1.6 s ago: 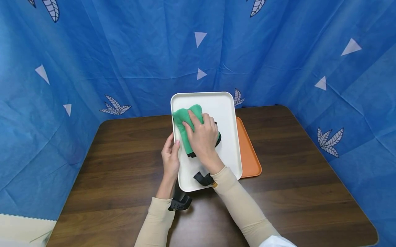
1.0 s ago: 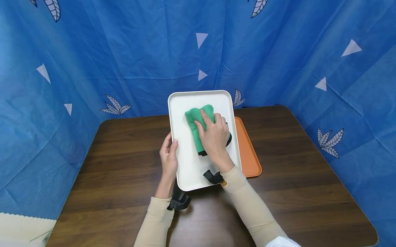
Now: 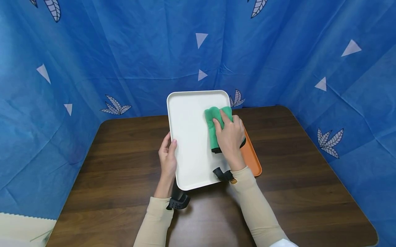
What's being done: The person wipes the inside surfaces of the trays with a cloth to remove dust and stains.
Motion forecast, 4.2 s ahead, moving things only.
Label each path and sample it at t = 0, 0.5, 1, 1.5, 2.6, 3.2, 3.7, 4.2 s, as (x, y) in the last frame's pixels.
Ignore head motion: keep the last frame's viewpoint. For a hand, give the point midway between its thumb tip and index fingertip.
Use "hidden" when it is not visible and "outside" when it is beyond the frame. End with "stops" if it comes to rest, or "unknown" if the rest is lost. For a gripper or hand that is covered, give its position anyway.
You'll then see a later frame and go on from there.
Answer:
green cleaning cloth: (223, 128) (217, 131) (205, 135) (195, 140) (205, 139) (218, 137) (222, 137) (213, 138)
right hand: (217, 114) (211, 116) (198, 120) (185, 127) (197, 126) (212, 122) (216, 122) (206, 123)

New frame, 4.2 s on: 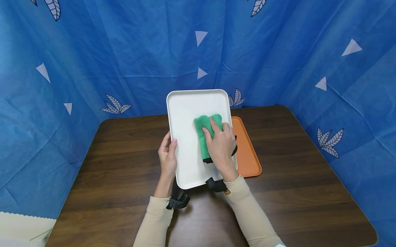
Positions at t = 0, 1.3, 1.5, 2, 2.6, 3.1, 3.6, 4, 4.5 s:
green cleaning cloth: (213, 137) (193, 142) (195, 142) (209, 140) (222, 138) (220, 139) (211, 141) (201, 142) (191, 146)
right hand: (206, 123) (183, 130) (186, 129) (201, 127) (215, 123) (214, 124) (204, 126) (192, 129) (181, 133)

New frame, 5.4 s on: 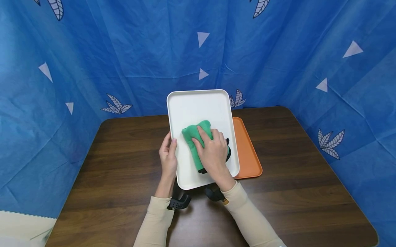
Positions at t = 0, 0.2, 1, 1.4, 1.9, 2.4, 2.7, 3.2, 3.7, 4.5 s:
green cleaning cloth: (203, 145) (208, 145) (223, 143) (219, 144) (206, 147) (194, 150) (194, 150) (201, 149) (218, 147) (224, 146)
right hand: (194, 133) (199, 131) (216, 128) (212, 129) (197, 133) (182, 137) (183, 137) (192, 136) (210, 133) (217, 131)

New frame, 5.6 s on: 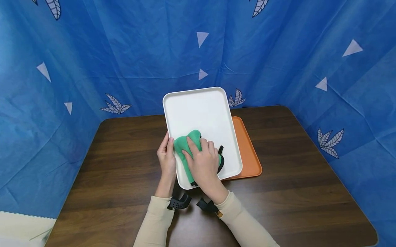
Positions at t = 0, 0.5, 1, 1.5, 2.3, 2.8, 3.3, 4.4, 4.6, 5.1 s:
green cleaning cloth: (196, 156) (197, 155) (212, 152) (224, 149) (209, 155) (195, 161) (194, 162) (215, 154) (223, 152) (222, 153)
right hand: (184, 144) (186, 144) (203, 138) (217, 134) (200, 143) (186, 151) (183, 153) (207, 143) (214, 140) (215, 140)

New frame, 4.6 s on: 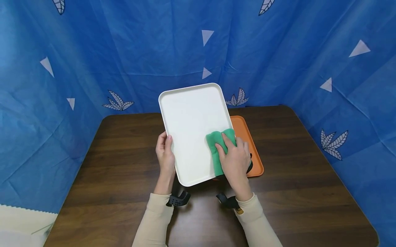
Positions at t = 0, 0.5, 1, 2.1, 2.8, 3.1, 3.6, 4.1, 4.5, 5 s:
green cleaning cloth: (226, 152) (226, 152) (213, 157) (199, 167) (221, 161) (229, 160) (227, 161) (218, 165) (206, 172) (197, 177)
right hand: (218, 140) (218, 139) (204, 146) (188, 157) (213, 150) (221, 148) (220, 149) (210, 154) (195, 162) (185, 167)

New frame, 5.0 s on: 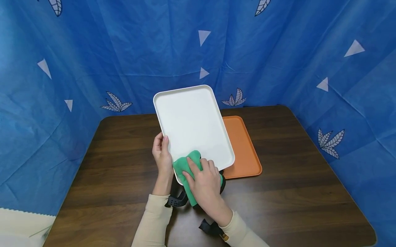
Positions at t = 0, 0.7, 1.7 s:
green cleaning cloth: (196, 176) (198, 180) (228, 168)
right hand: (183, 167) (187, 171) (219, 158)

